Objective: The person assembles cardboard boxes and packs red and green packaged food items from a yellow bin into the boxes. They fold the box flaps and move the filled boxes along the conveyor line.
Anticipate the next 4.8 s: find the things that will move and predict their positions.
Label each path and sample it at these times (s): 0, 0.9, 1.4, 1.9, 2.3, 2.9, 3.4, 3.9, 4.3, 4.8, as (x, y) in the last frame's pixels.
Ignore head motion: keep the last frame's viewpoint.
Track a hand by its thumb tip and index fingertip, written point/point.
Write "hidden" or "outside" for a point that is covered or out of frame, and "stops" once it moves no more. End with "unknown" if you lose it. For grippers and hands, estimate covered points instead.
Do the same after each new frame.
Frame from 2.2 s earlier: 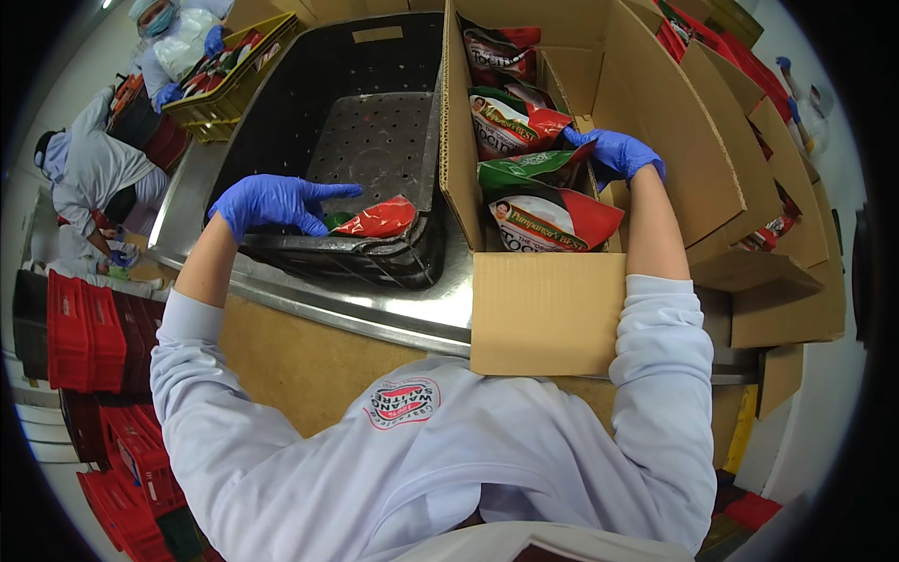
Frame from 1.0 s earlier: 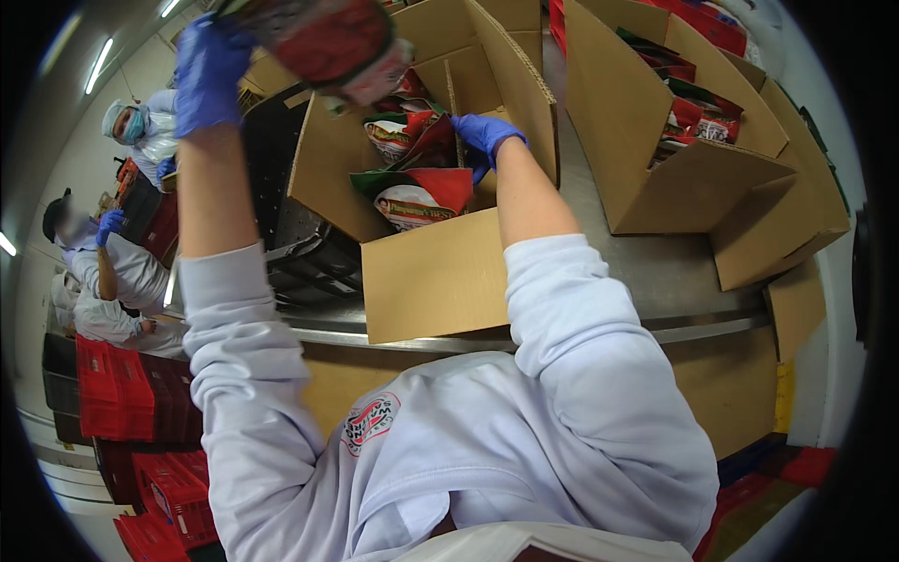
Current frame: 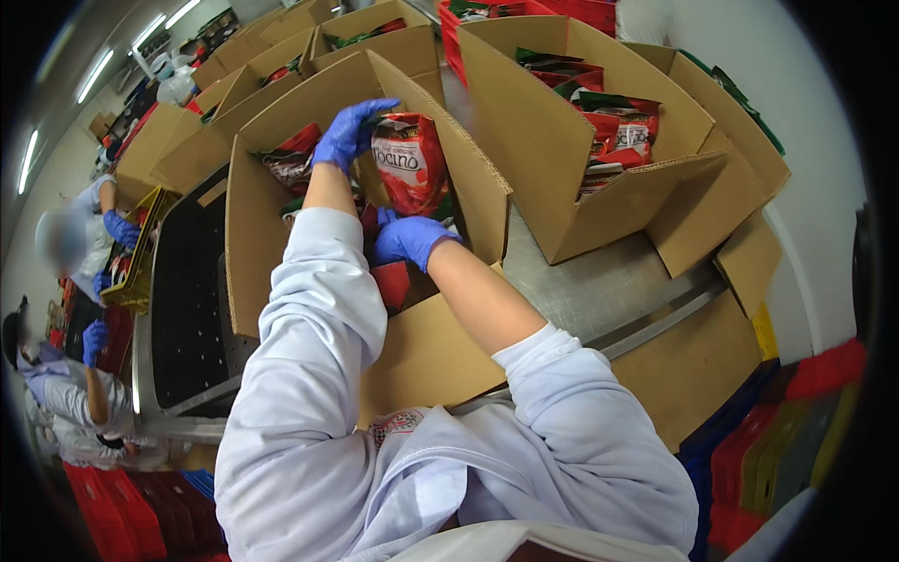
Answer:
black perforated plastic crate: (190, 295) (190, 295) (222, 335) (160, 408) (148, 393) (123, 386) (132, 388) (103, 399) stops
yellow plastic crate of pouches: (138, 250) (138, 250) (138, 250) (138, 250) (138, 250) (138, 250) (150, 264) (160, 275) (167, 281) (175, 276)
red and green tocino pouch: (410, 166) (373, 141) (373, 141) (373, 141) (373, 141) hidden hidden hidden hidden hidden
left hand: (379, 107)/(394, 106) (157, 216)/(163, 168) (221, 412)/(219, 395) (118, 481)/(103, 469) (129, 457)/(117, 444) (131, 418)/(140, 416) (117, 430)/(124, 432) (117, 377)/(106, 369) (157, 282)/(154, 269) (179, 258)/(177, 256)
right hand: (373, 251)/(383, 209) (380, 264)/(388, 232) (342, 207)/(360, 137) (171, 419)/(168, 392) (112, 429)/(100, 394) (149, 272)/(131, 250) (150, 278)/(146, 270) (146, 305)/(142, 300) (147, 351)/(142, 345) (148, 350)/(140, 344)

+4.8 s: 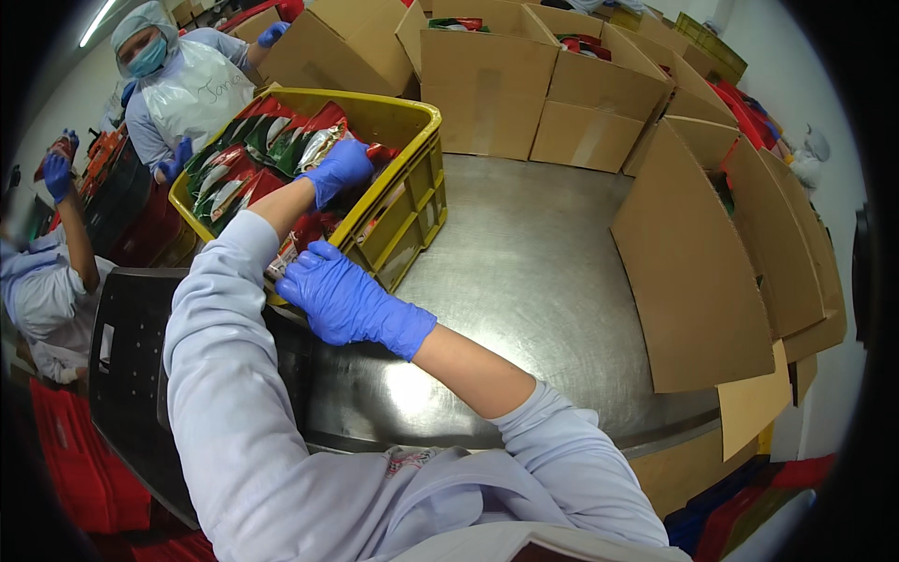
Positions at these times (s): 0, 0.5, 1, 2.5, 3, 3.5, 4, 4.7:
yellow plastic crate of pouches: (323, 190) (332, 208) stops
red and green tocino pouch: (334, 149) (334, 114) (788, 225) hidden hidden hidden hidden (742, 241)
red and green tocino pouch: hidden (289, 242) hidden (293, 245) (324, 123) (554, 306) (577, 326) (576, 331)
red and green tocino pouch: hidden hidden hidden hidden (276, 250) (294, 248) (293, 204) (443, 260)
left hand: (377, 170)/(366, 165) (306, 46)/(306, 44) unknown
right hand: (309, 310)/(289, 291) (323, 284)/(305, 263) unknown

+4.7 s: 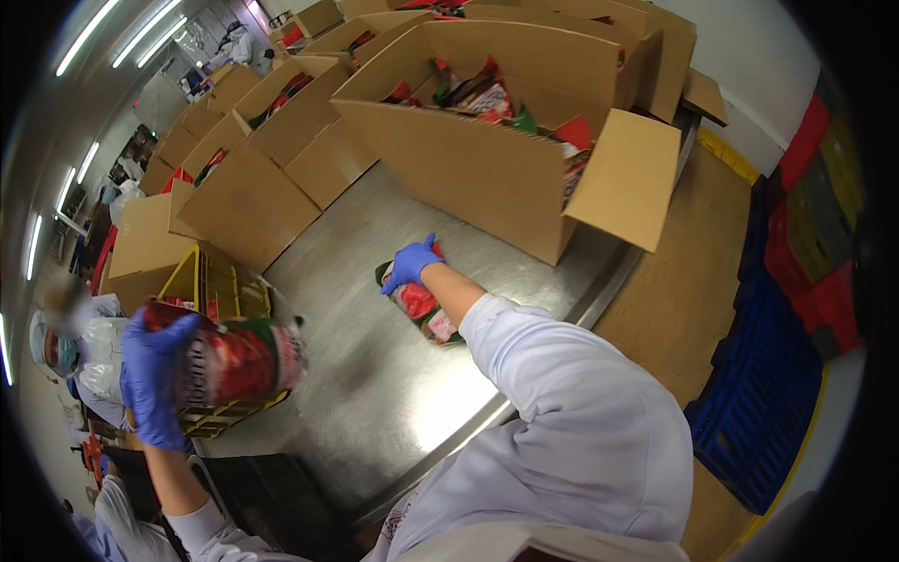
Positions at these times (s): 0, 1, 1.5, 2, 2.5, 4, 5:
red and green tocino pouch: (424, 298) (658, 24) (516, 90) (520, 119) stops
red and green tocino pouch: (232, 361) (405, 381) (415, 375) (371, 96) (580, 90) hidden (570, 90)
red and green tocino pouch: hidden hidden hidden hidden hidden (200, 381) (118, 299)
left hand: (188, 322)/(179, 310) (361, 370)/(353, 376) (379, 364)/(364, 373) outside/(278, 21) (510, 0)/(459, 2) (179, 378)/(181, 383) (87, 288)/(87, 272)
right hand: (386, 295)/(401, 263) outside (463, 80)/(470, 65) (525, 41)/outside (577, 145)/(571, 84) unknown

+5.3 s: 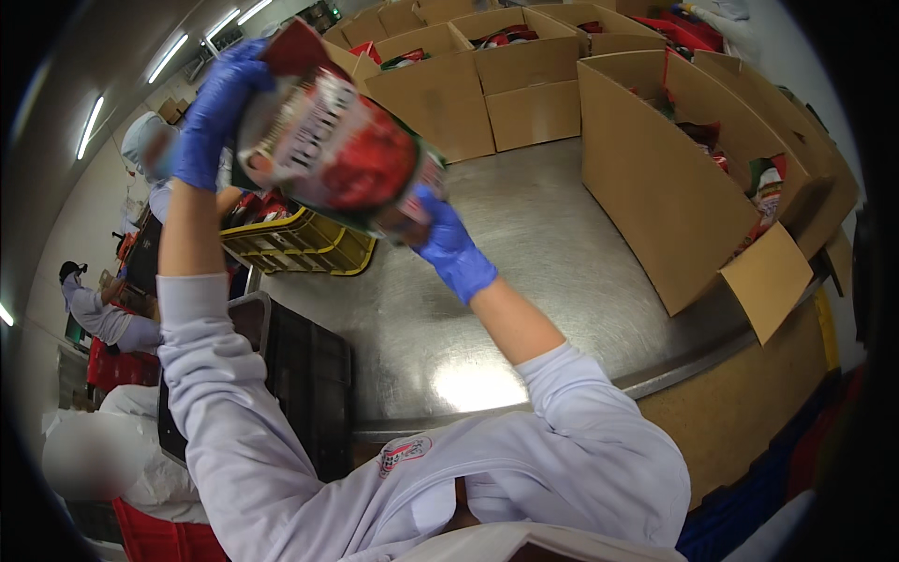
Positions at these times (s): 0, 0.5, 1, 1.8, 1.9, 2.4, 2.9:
red and green tocino pouch: (713, 180) (713, 180) (713, 180) (686, 145) (674, 145) (677, 148) (689, 129)
red and green tocino pouch: (766, 190) (766, 190) (766, 190) (742, 203) (743, 202) (708, 210) (703, 196)
red and green tocino pouch: (337, 140) (475, 175) (594, 279) stops
left hand: (258, 73)/(275, 43) (338, 139)/(348, 104) (566, 255)/(557, 255) (675, 164)/(669, 162) (669, 171)/(663, 170) (672, 130)/(670, 126) (756, 69)/(745, 52)
right hand: (422, 187)/(411, 172) (563, 235)/(566, 208) (774, 235)/(779, 191) (730, 198)/(724, 193) (731, 198)/(725, 194) (702, 198)/(701, 199) (709, 193)/(700, 175)

